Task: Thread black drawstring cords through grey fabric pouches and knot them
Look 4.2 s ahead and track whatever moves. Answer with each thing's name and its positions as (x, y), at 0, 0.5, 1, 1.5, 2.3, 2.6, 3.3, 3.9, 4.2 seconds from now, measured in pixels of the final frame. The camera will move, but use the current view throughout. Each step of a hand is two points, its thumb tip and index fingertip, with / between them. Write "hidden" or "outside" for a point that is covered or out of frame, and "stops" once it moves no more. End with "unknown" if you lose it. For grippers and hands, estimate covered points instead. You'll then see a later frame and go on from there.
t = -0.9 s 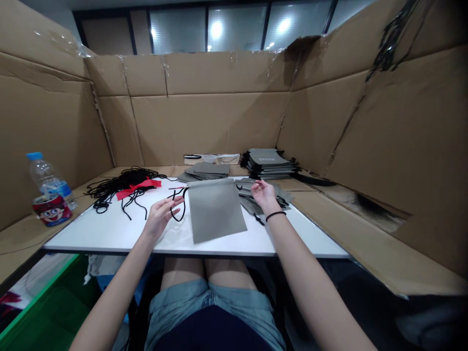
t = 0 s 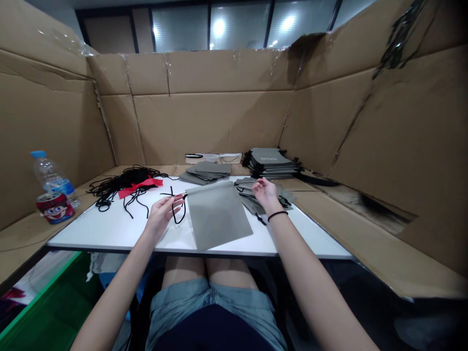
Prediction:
grey fabric pouch: (219, 214) (222, 218) (227, 226) (233, 235) (231, 241) (228, 243) (228, 245) (227, 249) (227, 250)
black drawstring cord: (179, 208) (181, 216) (182, 227) (180, 245) (183, 255) (179, 258) (176, 255) stops
red-tipped threading wire: (238, 184) (238, 185) (237, 189) (236, 192) (233, 191) (231, 194) (231, 195) (237, 197) (238, 198)
left hand: (176, 198)/(177, 198) (179, 201)/(181, 199) (175, 204)/(178, 202) (188, 213)/(196, 217) (191, 216)/(200, 224) (195, 226)/(195, 233) (195, 225)/(180, 232) (192, 228)/(177, 233) (193, 228)/(177, 233)
right hand: (263, 178)/(262, 179) (264, 178)/(263, 180) (262, 178)/(262, 181) (258, 176)/(260, 181) (255, 173)/(255, 178) (251, 174)/(251, 179) (251, 177)/(251, 181) (262, 177)/(263, 182) (263, 181)/(264, 182)

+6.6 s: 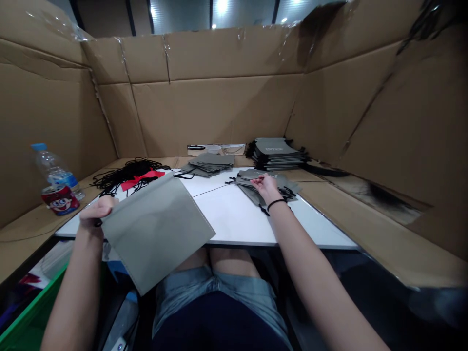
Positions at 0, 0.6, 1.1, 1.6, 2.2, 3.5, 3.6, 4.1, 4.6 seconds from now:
grey fabric pouch: (157, 229) (193, 241) (204, 234) (208, 236) (208, 235) (220, 215) (219, 214) stops
black drawstring cord: (183, 175) (221, 191) (223, 192) (225, 191) (223, 191) (181, 198) (179, 196) (174, 191) (176, 193)
left hand: (109, 208)/(99, 218) (154, 214)/(138, 218) (170, 211)/(156, 217) (175, 211)/(160, 215) (175, 211)/(160, 215) (177, 202)/(178, 198) (176, 201)/(176, 194) (169, 194)/(166, 188) (162, 194)/(162, 189)
right hand: (264, 175)/(262, 175) (261, 167)/(255, 167) (231, 189)/(223, 193) (231, 187)/(233, 193) (232, 186)/(232, 189) (247, 178)/(248, 177) (247, 177)/(249, 177) (250, 178)/(253, 177) (254, 178)/(255, 177)

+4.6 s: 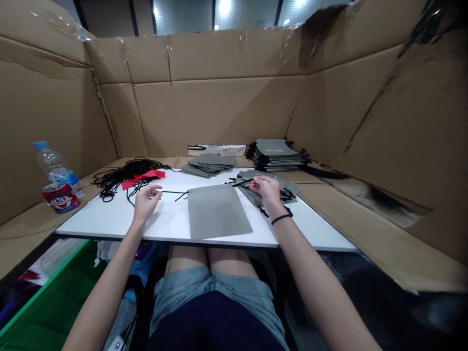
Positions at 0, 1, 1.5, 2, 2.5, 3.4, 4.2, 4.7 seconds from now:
grey fabric pouch: (217, 212) (225, 218) (224, 214) (231, 216) (227, 217) (216, 215) (220, 221) (220, 222)
black drawstring cord: (175, 193) (185, 206) (180, 201) (187, 203) (185, 201) (175, 197) (178, 200) (181, 201)
left hand: (161, 194)/(162, 189) (177, 205)/(178, 209) (168, 202)/(169, 206) (172, 206)/(175, 204) (173, 202)/(175, 203) (163, 197)/(166, 196) (172, 200)/(174, 198) (178, 203)/(179, 207)
right hand: (254, 179)/(254, 178) (251, 181)/(253, 180) (255, 183)/(257, 182) (254, 182)/(256, 181) (253, 182)/(255, 181) (251, 187)/(251, 187) (187, 201)/(185, 206) (188, 199)/(188, 204)

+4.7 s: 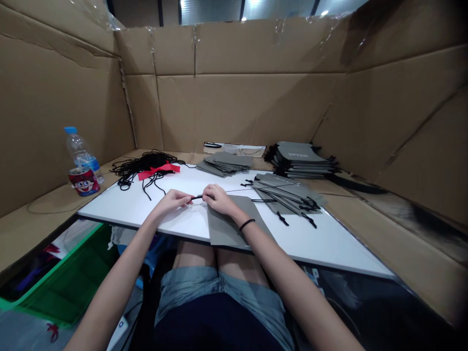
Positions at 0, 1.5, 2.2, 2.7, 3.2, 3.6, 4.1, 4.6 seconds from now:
left hand: (194, 199)/(194, 204) (197, 201)/(204, 197) (198, 204)/(199, 203) (195, 202)/(196, 204) (199, 197)/(199, 197) (199, 197)/(198, 196) (199, 200)/(198, 201) (199, 198)/(197, 203)

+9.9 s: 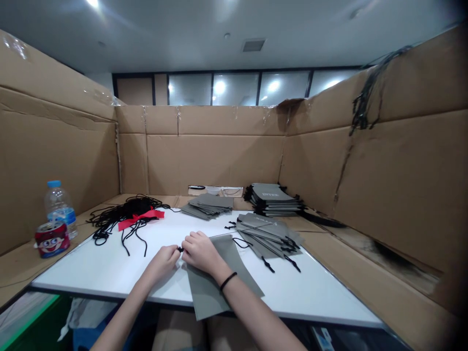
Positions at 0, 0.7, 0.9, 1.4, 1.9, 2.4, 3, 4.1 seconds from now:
left hand: (178, 252)/(175, 261) (175, 249)/(170, 256) (175, 249)/(170, 259) (176, 253)/(169, 257) (179, 247)/(173, 257) (180, 250)/(179, 251) stops

